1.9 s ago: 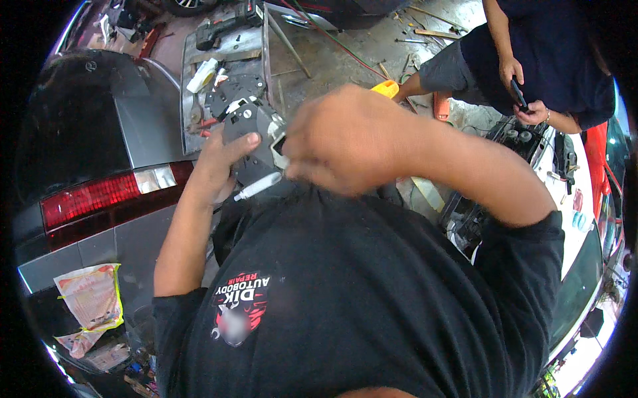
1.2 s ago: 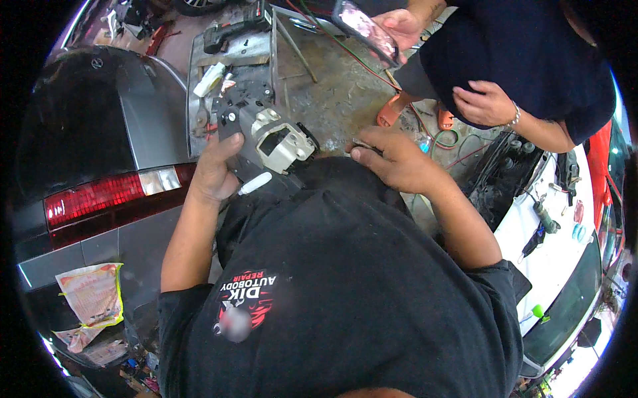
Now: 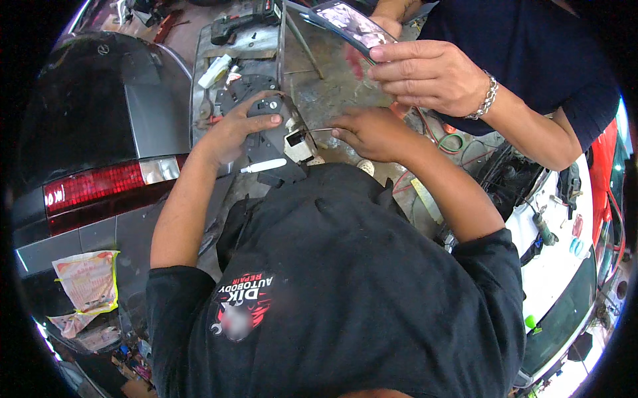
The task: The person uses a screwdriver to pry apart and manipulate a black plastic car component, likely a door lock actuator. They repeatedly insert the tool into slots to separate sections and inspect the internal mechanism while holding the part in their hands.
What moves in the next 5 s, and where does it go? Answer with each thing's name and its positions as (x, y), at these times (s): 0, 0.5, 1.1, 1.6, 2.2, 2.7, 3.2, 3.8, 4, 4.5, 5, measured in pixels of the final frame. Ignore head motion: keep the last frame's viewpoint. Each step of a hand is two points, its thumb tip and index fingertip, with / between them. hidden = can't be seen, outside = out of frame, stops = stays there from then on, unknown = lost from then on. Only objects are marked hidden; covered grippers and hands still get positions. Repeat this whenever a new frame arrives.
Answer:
black door lock actuator with cable: (277, 139) (275, 146) (279, 157) (271, 165) (269, 164) (251, 152) (263, 147) (281, 143) (279, 143) (285, 138) (273, 139)
yellow-handled screwdriver: (331, 129) (326, 136) (320, 147) (310, 153) (303, 150) (307, 135) (305, 144) (318, 143) (316, 143) (325, 150) (313, 164)
left hand: (278, 118)/(280, 99) (276, 117)/(279, 106) (288, 145)/(284, 117) (274, 148)/(268, 128) (269, 148)/(268, 126) (240, 128)/(233, 125) (250, 124)/(258, 126) (255, 167)/(258, 159) (259, 174)/(258, 158) (253, 161)/(252, 133) (240, 157)/(239, 129)
right hand: (337, 134)/(333, 128) (330, 140)/(333, 135) (326, 148)/(334, 146) (316, 153)/(331, 148) (304, 151)/(328, 148) (286, 139)/(285, 135) (287, 139)/(289, 147) (305, 136)/(306, 144) (304, 141)/(305, 148) (309, 151)/(311, 153) (290, 155)/(293, 161)

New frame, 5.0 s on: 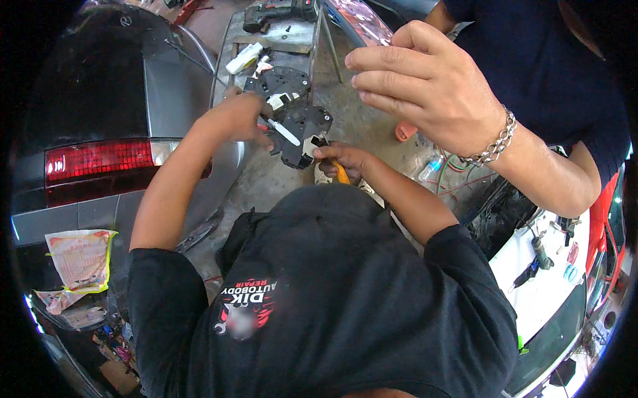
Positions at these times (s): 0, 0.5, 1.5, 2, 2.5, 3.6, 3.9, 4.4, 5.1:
black door lock actuator with cable: (300, 134) (296, 133) (296, 130) (296, 131) (297, 130) (284, 149) (280, 154) (287, 161) (288, 160)
yellow-handled screwdriver: (336, 165) (331, 163) (334, 163) (331, 162) (332, 161) (388, 157) (379, 161) (366, 155) (359, 157)
left hand: (264, 148)/(266, 119) (261, 147)/(263, 117) (260, 143)/(262, 114) (260, 139)/(263, 111) (244, 137)/(237, 115) (259, 140)/(268, 126) (227, 118)/(269, 122) (229, 124)/(285, 126) (264, 154)/(282, 126)
right hand: (315, 154)/(315, 160) (311, 152)/(307, 160) (311, 148)/(306, 156) (311, 148)/(304, 156) (312, 149)/(306, 156) (369, 137)/(359, 139) (371, 161)/(364, 152) (351, 167)/(347, 143) (343, 174)/(339, 145)

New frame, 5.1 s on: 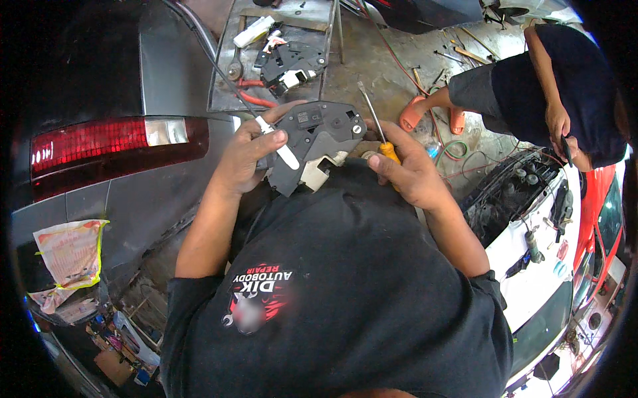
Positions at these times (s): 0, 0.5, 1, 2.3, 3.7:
black door lock actuator with cable: (310, 142) (310, 138) (314, 138) (322, 137) (307, 105)
yellow-handled screwdriver: (385, 143) (387, 142) (425, 135) (424, 121) (373, 74)
left hand: (286, 134)/(302, 105) (282, 129)/(299, 105) (288, 129)/(304, 104) (305, 118)/(308, 103) (293, 86)/(297, 85)
right hand: (369, 160)/(364, 129) (371, 158)/(365, 125) (434, 171)/(428, 117) (449, 132)/(446, 96) (382, 67)/(389, 52)

